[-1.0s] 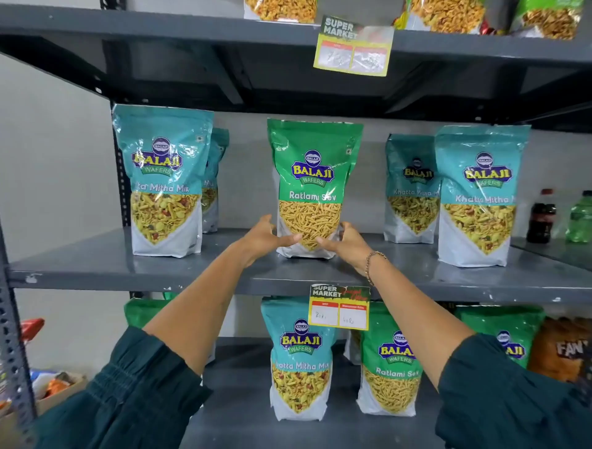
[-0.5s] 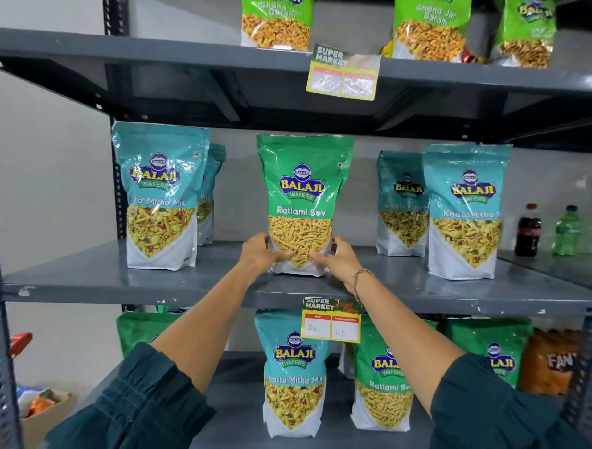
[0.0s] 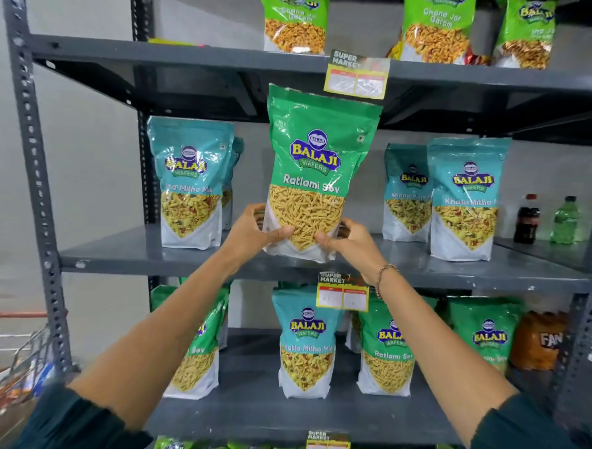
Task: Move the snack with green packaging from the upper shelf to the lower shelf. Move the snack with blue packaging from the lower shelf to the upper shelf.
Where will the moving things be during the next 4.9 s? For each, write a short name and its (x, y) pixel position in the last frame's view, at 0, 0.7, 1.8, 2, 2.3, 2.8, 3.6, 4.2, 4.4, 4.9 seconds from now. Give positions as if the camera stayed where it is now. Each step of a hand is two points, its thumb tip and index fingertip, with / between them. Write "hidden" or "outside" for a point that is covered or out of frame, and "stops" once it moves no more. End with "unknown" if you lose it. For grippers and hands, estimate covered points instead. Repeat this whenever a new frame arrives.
green Ratlami Sev snack pouch: (313, 173) (258, 350) (253, 353) stops
blue Khatta Mitha snack pouch: (307, 342) (307, 342) (309, 335) (310, 335) (325, 344) (345, 394) (318, 209) (315, 189) (316, 191) (319, 193)
left hand: (294, 228)/(270, 209) (249, 404)/(224, 367) (321, 383)/(287, 371) (314, 377)/(285, 364) (328, 395)/(315, 368) outside/(309, 410) (311, 264)/(282, 240) (314, 228)/(287, 209) (314, 228)/(290, 209) (312, 244)/(304, 226)
right hand: (311, 235)/(322, 224) (259, 407)/(281, 368) (316, 378)/(327, 357) (315, 375)/(323, 357) (331, 384)/(344, 365) outside/(365, 440) (328, 254)/(337, 250) (330, 222)/(334, 215) (331, 222)/(334, 216) (327, 240)/(331, 225)

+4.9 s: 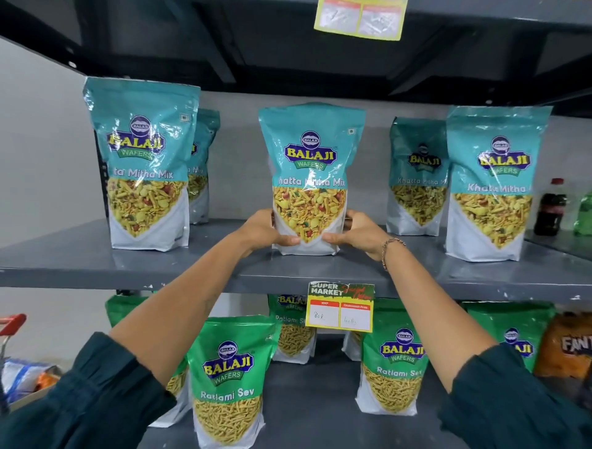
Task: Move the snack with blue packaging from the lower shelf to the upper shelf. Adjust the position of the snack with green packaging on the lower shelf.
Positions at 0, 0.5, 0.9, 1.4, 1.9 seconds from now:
green Ratlami Sev snack pouch: (228, 380) (228, 380) (228, 380) (245, 365) (292, 351)
blue Khatta Mitha snack pouch: (310, 179) (313, 192) stops
left hand: (301, 244)/(291, 221) (293, 229)/(271, 212) (214, 406)/(193, 392) (242, 431)/(215, 409) (290, 411)/(265, 386)
right hand: (321, 239)/(325, 219) (331, 235)/(353, 220) (269, 408)/(278, 389) (254, 430)/(268, 402) (303, 411)/(309, 387)

